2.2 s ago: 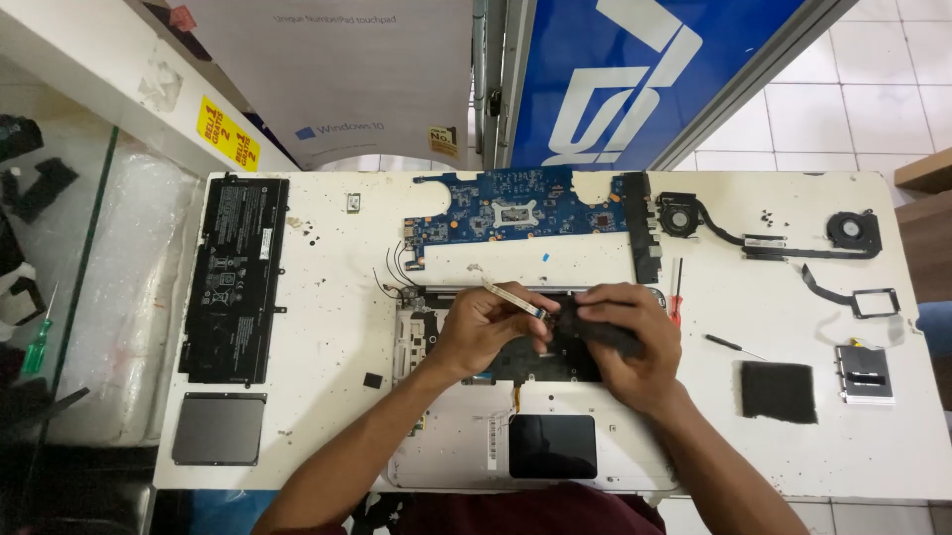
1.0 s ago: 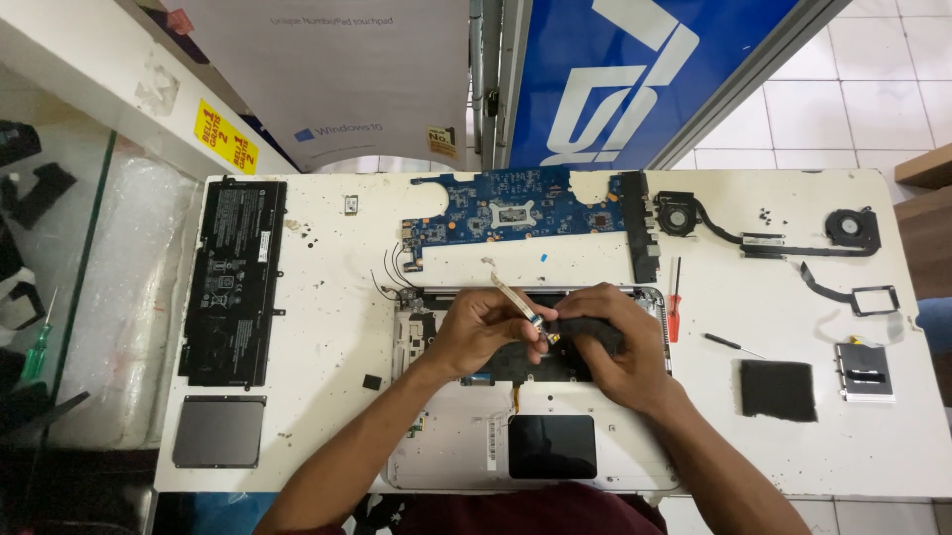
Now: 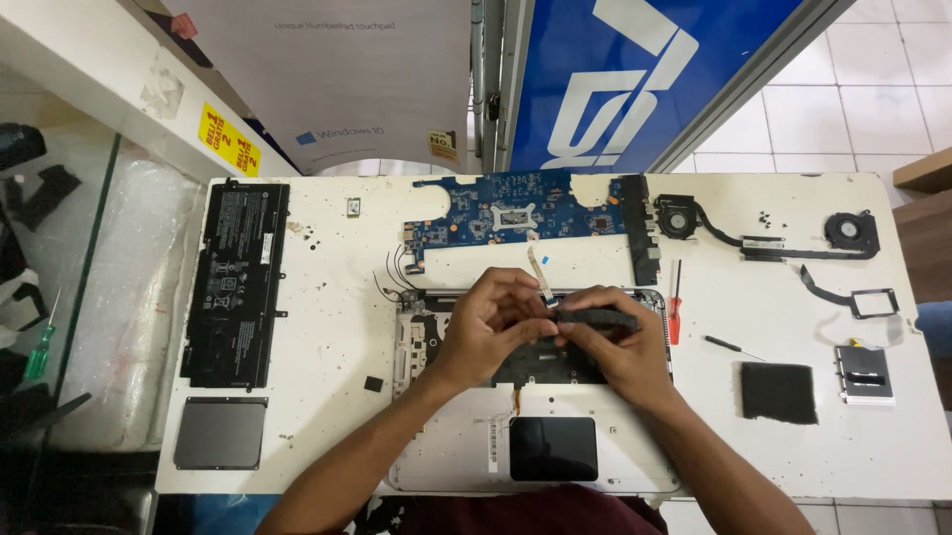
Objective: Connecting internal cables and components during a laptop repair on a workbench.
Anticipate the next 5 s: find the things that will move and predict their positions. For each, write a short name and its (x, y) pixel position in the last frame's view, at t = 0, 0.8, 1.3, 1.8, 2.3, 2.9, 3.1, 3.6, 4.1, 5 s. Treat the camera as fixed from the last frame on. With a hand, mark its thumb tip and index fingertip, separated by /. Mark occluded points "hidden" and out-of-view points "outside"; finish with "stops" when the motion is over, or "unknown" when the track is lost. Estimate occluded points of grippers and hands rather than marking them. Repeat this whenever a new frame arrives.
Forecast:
black foam sponge: (595, 318) (594, 318) (590, 321) (582, 331) (581, 326) (581, 331) (581, 328) (591, 325) (582, 337) (586, 339)
left hand: (551, 328)/(539, 282) (557, 325)/(555, 286) (553, 324)/(554, 284) (545, 319)/(550, 281) (556, 331)/(557, 291) (554, 331)/(557, 290) (555, 331)/(556, 291) (544, 320)/(542, 281) (547, 323)/(553, 287) (550, 328)/(555, 290)
right hand: (560, 329)/(567, 311) (560, 322)/(570, 306) (576, 313)/(574, 307) (566, 321)/(562, 315) (570, 314)/(567, 311) (572, 314)/(567, 315) (570, 315)/(566, 312) (578, 311)/(575, 308) (566, 327)/(561, 321) (568, 325)/(560, 321)

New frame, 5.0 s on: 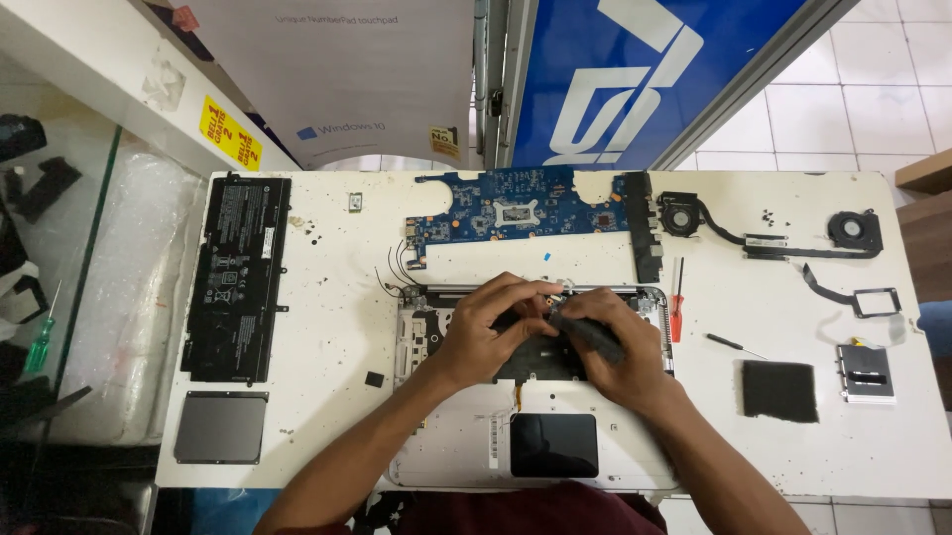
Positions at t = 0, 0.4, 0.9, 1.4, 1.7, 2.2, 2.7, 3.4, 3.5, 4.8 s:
black foam sponge: (589, 334) (591, 328) (591, 327) (586, 320) stops

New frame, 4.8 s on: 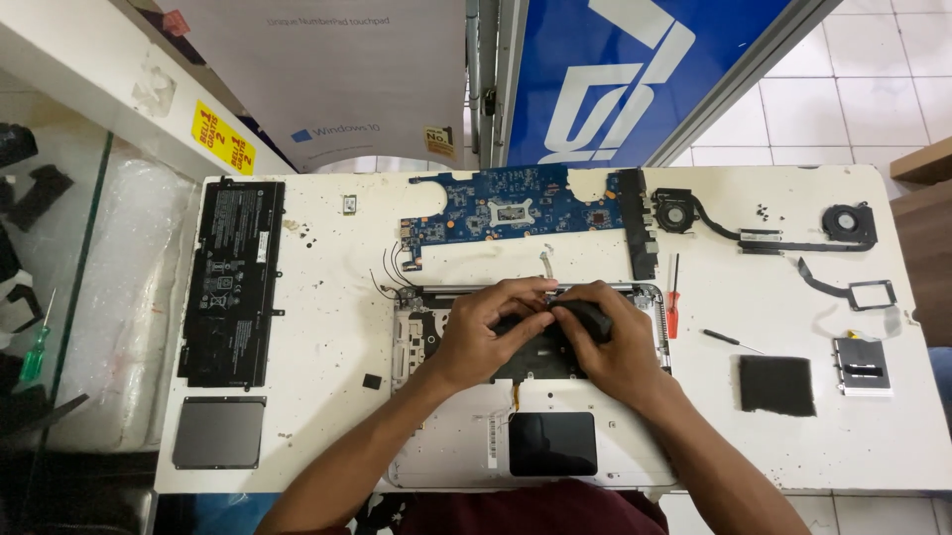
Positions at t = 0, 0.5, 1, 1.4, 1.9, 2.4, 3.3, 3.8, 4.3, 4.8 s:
small circuit board with white ribbon cable: (549, 282) (537, 297) (517, 295) (521, 300) (504, 317) (499, 328) stops
black foam sponge: (585, 317) (591, 310) (591, 311) (602, 322) (591, 321) (587, 324) (589, 332) (600, 327) (590, 335) (618, 325)
left hand: (548, 320)/(553, 282) (538, 311)/(525, 311) (542, 310)/(502, 300) (543, 321)/(516, 304) (539, 321)/(523, 350) (534, 316)/(529, 346) (535, 317)/(538, 344) stops
right hand: (560, 307)/(561, 297) (556, 305)/(563, 295) (559, 307)/(564, 296) (561, 317)/(565, 305) (558, 320)/(557, 304) (559, 317)/(567, 305) (552, 322)/(558, 313) (570, 312)/(574, 307) (558, 326)/(560, 316) (598, 303)/(604, 298)

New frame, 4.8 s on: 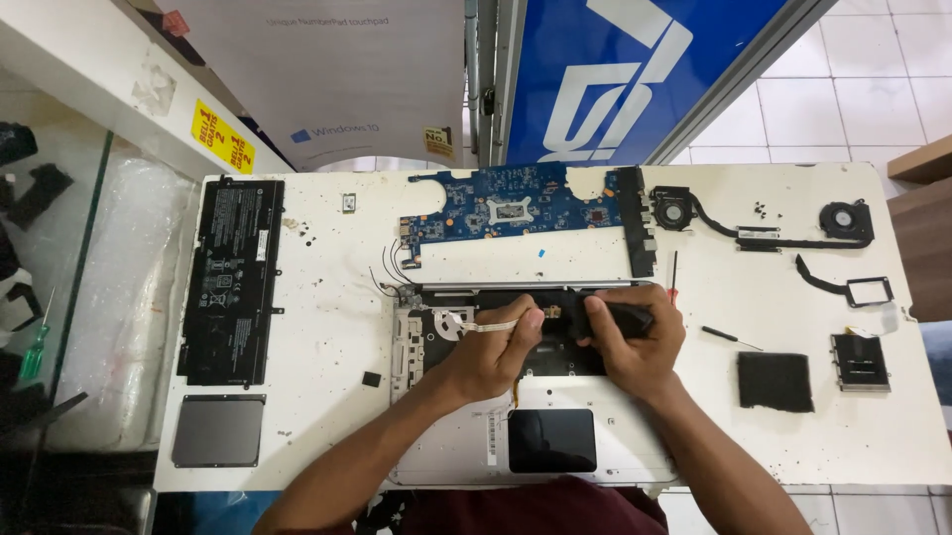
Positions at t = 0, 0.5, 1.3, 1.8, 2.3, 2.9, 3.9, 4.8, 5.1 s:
small circuit board with white ribbon cable: (503, 325) (503, 302) (505, 284) (512, 292) (509, 295) stops
black foam sponge: (617, 320) (601, 312) (603, 290) (597, 293) (602, 290) (604, 293) (598, 300) (603, 295) (624, 282)
left hand: (534, 316)/(536, 343) (541, 290)/(537, 324) (532, 261)/(535, 301) (546, 275)/(543, 309) (546, 274)/(544, 310) (546, 278)/(545, 316) (542, 278)/(542, 312) (542, 274)/(546, 310) (549, 281)/(549, 314)
right hand: (597, 298)/(603, 293) (571, 293)/(581, 286) (576, 270)/(584, 267) (570, 272)/(575, 270) (577, 272)/(583, 268) (580, 273)/(586, 272) (567, 281)/(574, 279) (577, 274)/(583, 273) (600, 259)/(602, 259)

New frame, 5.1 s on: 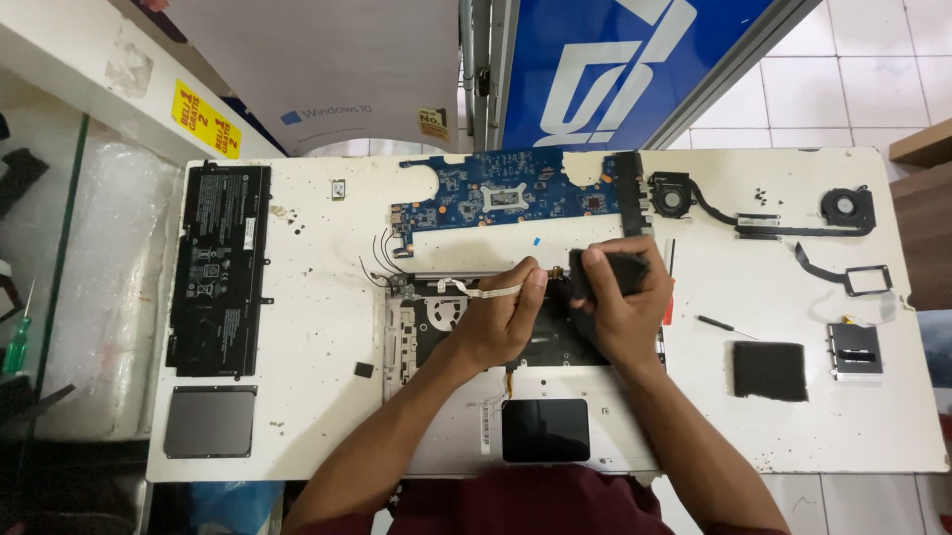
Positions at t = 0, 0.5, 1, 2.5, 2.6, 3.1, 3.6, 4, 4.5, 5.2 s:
small circuit board with white ribbon cable: (503, 291) (502, 294) (541, 255) (560, 243) stops
black foam sponge: (614, 273) (585, 288) (591, 286) (594, 266) (599, 266) (599, 270) (589, 275) stops
left hand: (537, 273)/(538, 306) (538, 282)/(527, 316) (540, 272)/(540, 285) (544, 264)/(552, 276) (545, 265)/(552, 277) (546, 266)/(548, 283) (548, 274)/(548, 292) stops
right hand: (589, 250)/(592, 250) (551, 278)/(555, 274) (553, 275)/(564, 272) (566, 255)/(577, 247) (573, 254)/(585, 249) (571, 254)/(582, 250) (559, 261)/(567, 257) (571, 258)/(577, 255) (559, 261)/(565, 258) (560, 260)/(567, 257)

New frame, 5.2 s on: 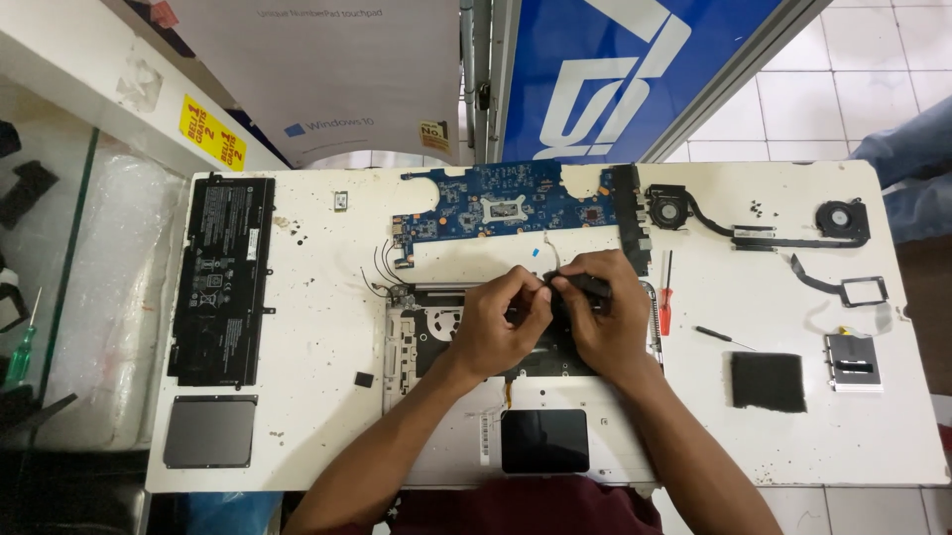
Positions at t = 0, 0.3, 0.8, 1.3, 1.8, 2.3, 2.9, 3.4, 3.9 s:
right hand: (559, 272)/(565, 269) (555, 278)/(564, 275) (577, 266)/(583, 264) (553, 280)/(562, 276) (576, 268)/(581, 267) (553, 284)/(560, 278) (559, 280)/(567, 274) (571, 271)/(576, 266) (557, 285)/(566, 278)

